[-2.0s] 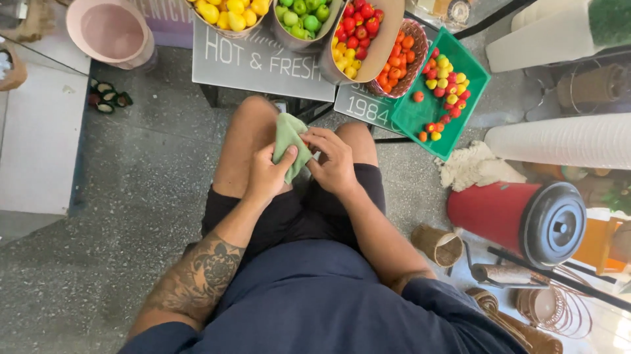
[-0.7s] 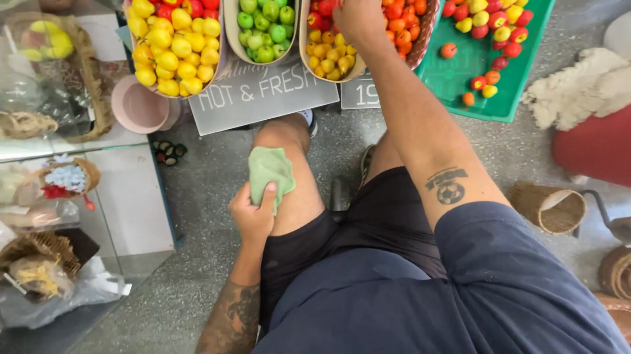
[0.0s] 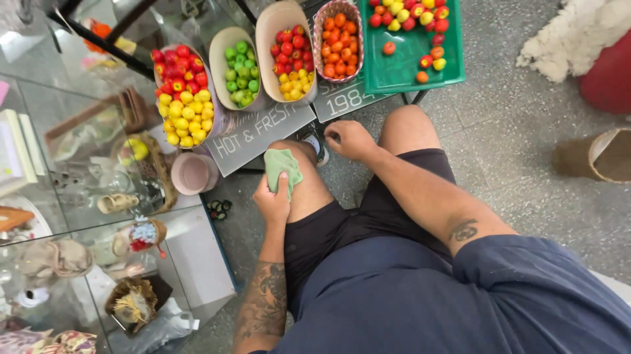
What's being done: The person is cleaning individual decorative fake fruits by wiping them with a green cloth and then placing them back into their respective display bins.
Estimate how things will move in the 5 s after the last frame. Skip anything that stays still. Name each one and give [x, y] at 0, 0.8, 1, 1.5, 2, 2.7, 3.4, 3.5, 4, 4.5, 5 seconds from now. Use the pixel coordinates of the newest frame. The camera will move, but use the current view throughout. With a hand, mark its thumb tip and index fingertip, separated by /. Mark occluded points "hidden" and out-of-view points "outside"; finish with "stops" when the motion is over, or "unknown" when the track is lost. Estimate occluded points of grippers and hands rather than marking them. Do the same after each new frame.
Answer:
green cloth: [282, 168] [306, 155] [303, 155] [295, 151] [289, 149] [288, 154] [322, 198] [325, 195] [346, 194] [343, 190] [331, 192]
small red and yellow fake apple: [426, 62] [426, 62] [426, 62] [426, 62] [399, 81] [364, 104] [333, 205] [328, 218] [351, 206] [348, 208] [341, 202]
left hand: [283, 172]/[281, 181] [307, 162]/[300, 160] [304, 164]/[298, 165] [299, 158]/[291, 162] [293, 152]/[287, 161] [288, 158]/[279, 154] [299, 194]/[319, 188] [301, 191]/[319, 189] [342, 189]/[351, 179] [321, 181]/[342, 181] [327, 191]/[332, 184]
right hand: [330, 138]/[328, 136] [348, 171]/[347, 164] [348, 177]/[347, 172] [385, 73]/[389, 68] [385, 69]/[386, 63] [361, 106]/[362, 102] [327, 211]/[326, 202] [324, 223]/[320, 216] [354, 210]/[343, 200] [348, 212]/[340, 206] [350, 212]/[333, 202]

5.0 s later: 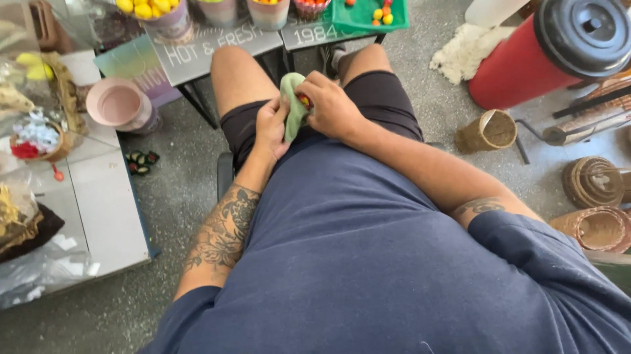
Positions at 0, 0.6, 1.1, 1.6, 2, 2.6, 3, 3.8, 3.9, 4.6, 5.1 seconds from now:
green cloth: [293, 103] [286, 106] [290, 104] [291, 115] [287, 112] [285, 105] [287, 102] [288, 98] [288, 97] [283, 75] [281, 83]
small red and yellow fake apple: [305, 100] [300, 103] [301, 106] [302, 107] [301, 110] [297, 108] [305, 106] [291, 54] [289, 43] stops
left hand: [289, 98]/[294, 97] [281, 97]/[286, 96] [288, 98]/[292, 97] [291, 103]/[293, 105] [284, 108]/[287, 103] [284, 107]/[283, 95] [278, 100]/[285, 92] [283, 96]/[285, 91] [282, 91]/[285, 88] [281, 72]/[285, 70] [283, 77]/[281, 77]
right hand: [312, 116]/[298, 94] [306, 112]/[292, 97] [311, 112]/[293, 99] [309, 112]/[294, 100] [304, 112]/[292, 102] [301, 110]/[288, 99] [305, 107]/[286, 92] [294, 76]/[288, 66] [293, 70]/[287, 59] stops

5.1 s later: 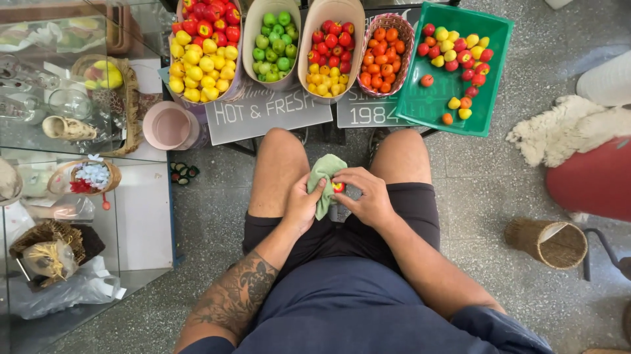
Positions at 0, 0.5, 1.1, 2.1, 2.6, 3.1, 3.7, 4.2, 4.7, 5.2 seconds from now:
left hand: [327, 179]/[326, 171] [325, 175]/[326, 170] [323, 178]/[328, 171] [324, 175]/[324, 172] [333, 178]/[327, 172] [318, 167]/[323, 178] [336, 181]/[333, 176] [326, 172]/[330, 173] stops
right hand: [332, 193]/[333, 180] [337, 190]/[330, 181] [341, 188]/[334, 173] [331, 195]/[333, 178] [337, 185]/[342, 183] [326, 193]/[329, 179] [340, 186]/[337, 172] [337, 183]/[339, 169] [337, 189]/[342, 159] [331, 188]/[334, 168]

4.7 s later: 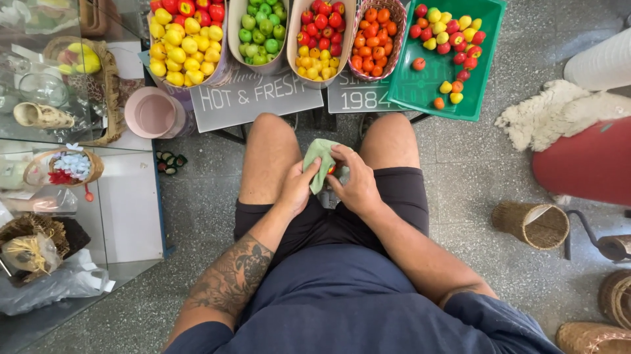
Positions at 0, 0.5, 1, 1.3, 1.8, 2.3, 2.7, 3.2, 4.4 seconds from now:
left hand: [321, 155]/[325, 163] [318, 154]/[324, 159] [311, 157]/[319, 162] [310, 153]/[320, 160] [309, 153]/[319, 163] [327, 163]/[324, 164] [328, 164]/[326, 173] [329, 167]/[324, 168] [318, 156]/[319, 167]
right hand: [328, 176]/[333, 146] [322, 175]/[325, 154] [327, 171]/[331, 152] [325, 166]/[332, 151] [327, 169]/[324, 153] [324, 169]/[326, 155] [324, 168]/[325, 156] [323, 171]/[326, 158] [324, 175]/[319, 158]

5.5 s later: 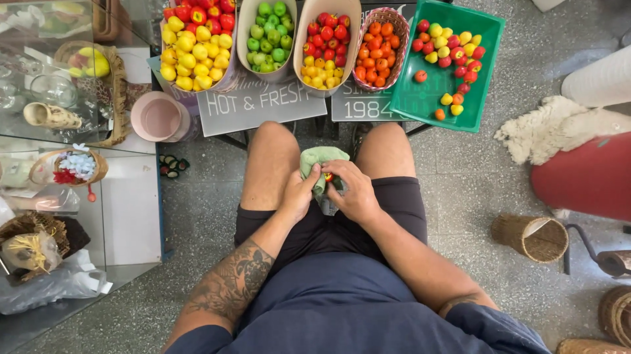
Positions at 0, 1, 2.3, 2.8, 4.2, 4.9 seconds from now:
left hand: [319, 161]/[324, 171] [323, 163]/[320, 169] [334, 171]/[324, 166] [335, 172]/[325, 172] [328, 174]/[319, 171] [315, 167]/[310, 157]

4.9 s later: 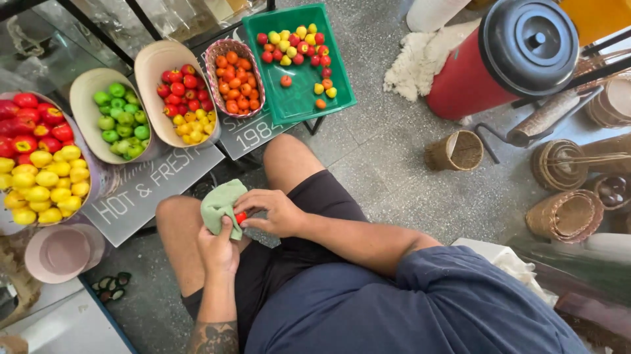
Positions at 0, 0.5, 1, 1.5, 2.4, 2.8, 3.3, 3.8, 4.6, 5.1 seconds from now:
green cloth: [222, 206] [226, 212] [226, 210] [231, 208] [234, 210] [236, 208] [234, 219] stops
left hand: [229, 215]/[220, 209] [239, 212]/[231, 213] [239, 211]/[233, 214] [230, 214]/[235, 212] [220, 213]/[230, 206] [228, 211]/[236, 202] [231, 213]/[234, 207] stops

